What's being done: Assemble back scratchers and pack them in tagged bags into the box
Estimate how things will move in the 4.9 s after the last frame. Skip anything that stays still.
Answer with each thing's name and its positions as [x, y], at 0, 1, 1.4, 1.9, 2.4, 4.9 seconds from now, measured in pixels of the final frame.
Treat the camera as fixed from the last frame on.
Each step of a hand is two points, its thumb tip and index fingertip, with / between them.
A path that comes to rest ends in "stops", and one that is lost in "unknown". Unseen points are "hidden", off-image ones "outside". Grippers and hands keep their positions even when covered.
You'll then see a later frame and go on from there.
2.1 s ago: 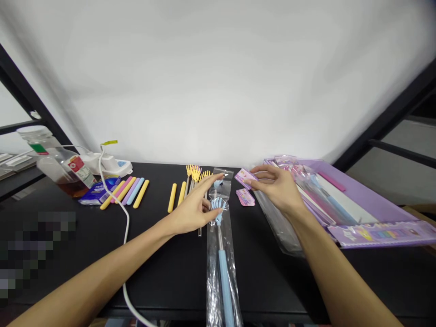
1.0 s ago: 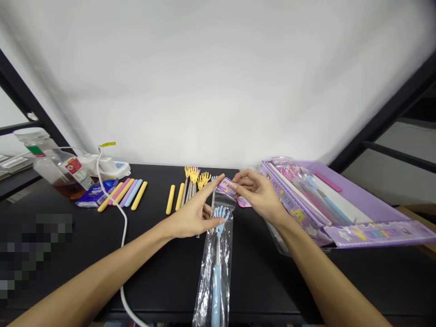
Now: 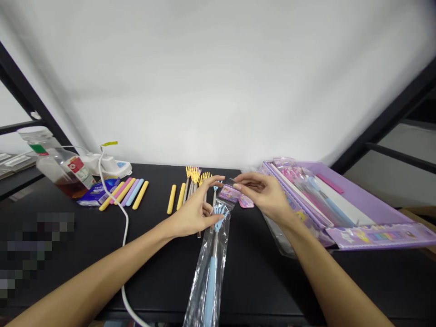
blue back scratcher in clear bag: [214, 256] [217, 257] [277, 192] [348, 190] [341, 197] [324, 196]
pink paper tag: [230, 193] [222, 184] [234, 134] [309, 150] hidden hidden
left hand: [224, 216]/[224, 178] [224, 205]/[212, 168] [246, 150]/[228, 126] [311, 191]/[306, 188] [314, 193]/[305, 190] unknown
right hand: [233, 186]/[233, 183] [228, 187]/[239, 177] [257, 183]/[261, 181] [320, 181]/[321, 180] [313, 189]/[310, 185] [241, 179]/[240, 185]

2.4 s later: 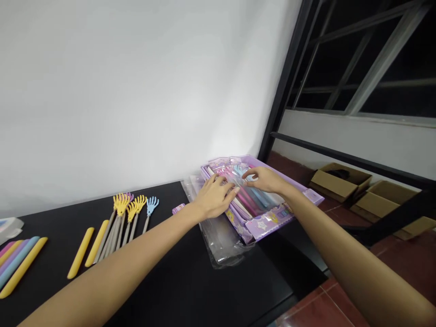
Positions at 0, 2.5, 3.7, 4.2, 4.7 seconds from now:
right hand: [244, 183]/[241, 180] [160, 201]/[164, 207] stops

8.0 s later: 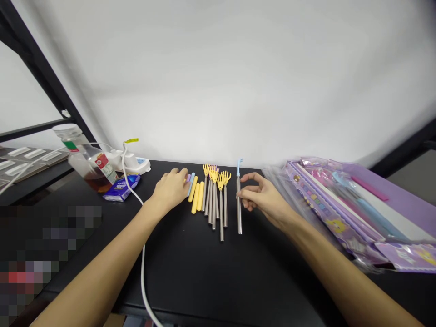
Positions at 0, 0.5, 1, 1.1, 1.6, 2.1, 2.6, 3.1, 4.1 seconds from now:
telescopic metal rod with blue claw: [238, 198] [240, 197] [259, 177] [276, 178] [286, 178] [284, 179] [281, 182] [291, 182] [252, 188]
light blue handle: [191, 183] [191, 180] [216, 173] [221, 172] [226, 181] [224, 179] [221, 187] [224, 193] [219, 187]
left hand: [189, 180]/[187, 180] [187, 185]/[186, 182] [207, 177]/[213, 169] [209, 182]/[222, 170] [207, 186]/[226, 177] [207, 183]/[224, 174] [220, 188]/[225, 182] [230, 195]/[232, 199] [219, 189]/[218, 187]
right hand: [238, 194]/[241, 182] [238, 194]/[242, 181] [258, 172]/[261, 173] [275, 162]/[278, 175] [288, 157]/[285, 175] [286, 158]/[282, 176] [277, 158]/[271, 177] [271, 165]/[282, 193] [253, 190]/[252, 197]

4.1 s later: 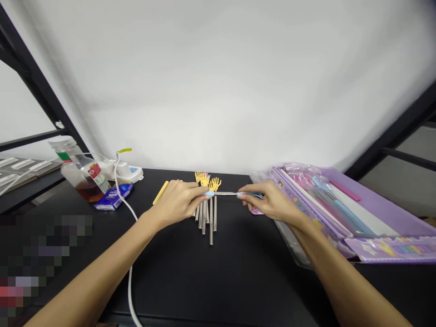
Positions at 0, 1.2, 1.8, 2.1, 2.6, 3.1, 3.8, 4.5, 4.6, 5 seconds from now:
telescopic metal rod with blue claw: [235, 193] [249, 175] [257, 175] [257, 176] [253, 179] [237, 185] [226, 190] [260, 174] [264, 174] [224, 180]
light blue handle: [206, 193] [163, 190] [136, 171] [139, 172] [157, 178] [170, 192] [159, 183] [146, 173] [147, 172] [155, 182]
left hand: [208, 196]/[208, 194] [206, 183]/[206, 181] [191, 174]/[199, 175] [196, 175]/[199, 176] [200, 178]/[201, 177] [216, 187]/[213, 185] [219, 190]/[214, 190] [188, 174]/[188, 176] [190, 174]/[191, 177] [206, 179]/[211, 180]
right hand: [238, 195]/[239, 202] [270, 159]/[266, 169] [341, 157]/[326, 175] [345, 167]/[328, 177] [329, 164]/[311, 177] [264, 166]/[263, 182] [231, 185]/[237, 191] [356, 170]/[347, 177] unknown

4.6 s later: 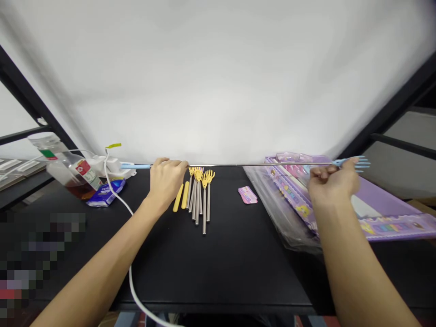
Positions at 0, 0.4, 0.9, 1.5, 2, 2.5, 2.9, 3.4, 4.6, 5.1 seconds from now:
telescopic metal rod with blue claw: [255, 164] [215, 171] [269, 163] [222, 180] [231, 165] [253, 163] [219, 168] [265, 163] [230, 176] [233, 176]
light blue handle: [137, 166] [145, 176] [203, 166] [173, 169] [145, 171] [131, 162] [145, 175] [199, 167] [211, 187] [212, 187]
left hand: [182, 167]/[183, 170] [198, 172]/[203, 172] [192, 170]/[191, 166] [208, 178]/[207, 178] [190, 167]/[195, 164] [174, 164]/[175, 169] [195, 170]/[198, 171] [189, 169]/[188, 165] [211, 190]/[207, 190] [213, 191]/[208, 190]

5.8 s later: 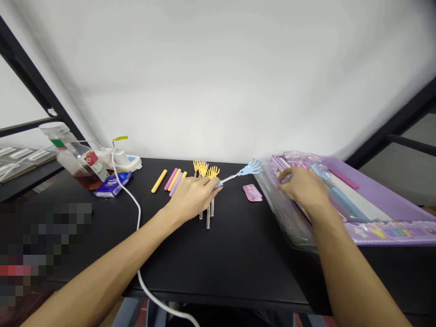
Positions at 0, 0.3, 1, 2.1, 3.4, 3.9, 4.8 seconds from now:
telescopic metal rod with blue claw: [240, 174] [237, 157] [213, 157] [248, 195] [245, 182] [229, 184] [204, 171]
light blue handle: [219, 184] [223, 180] [225, 194] hidden hidden hidden [240, 191]
clear plastic bag: [290, 202] [291, 196] [242, 211] [215, 180] [209, 174] [214, 179] [200, 170]
left hand: [219, 188]/[214, 186] [229, 182]/[228, 185] [217, 169]/[224, 174] [200, 163]/[193, 155] [200, 163]/[190, 154] [213, 172]/[209, 165] [210, 170]/[206, 163]
right hand: [283, 187]/[279, 181] [278, 175]/[275, 172] [219, 188]/[215, 191] [263, 199]/[266, 205] [258, 189]/[256, 187] [244, 190]/[254, 190] [250, 209]/[243, 194]

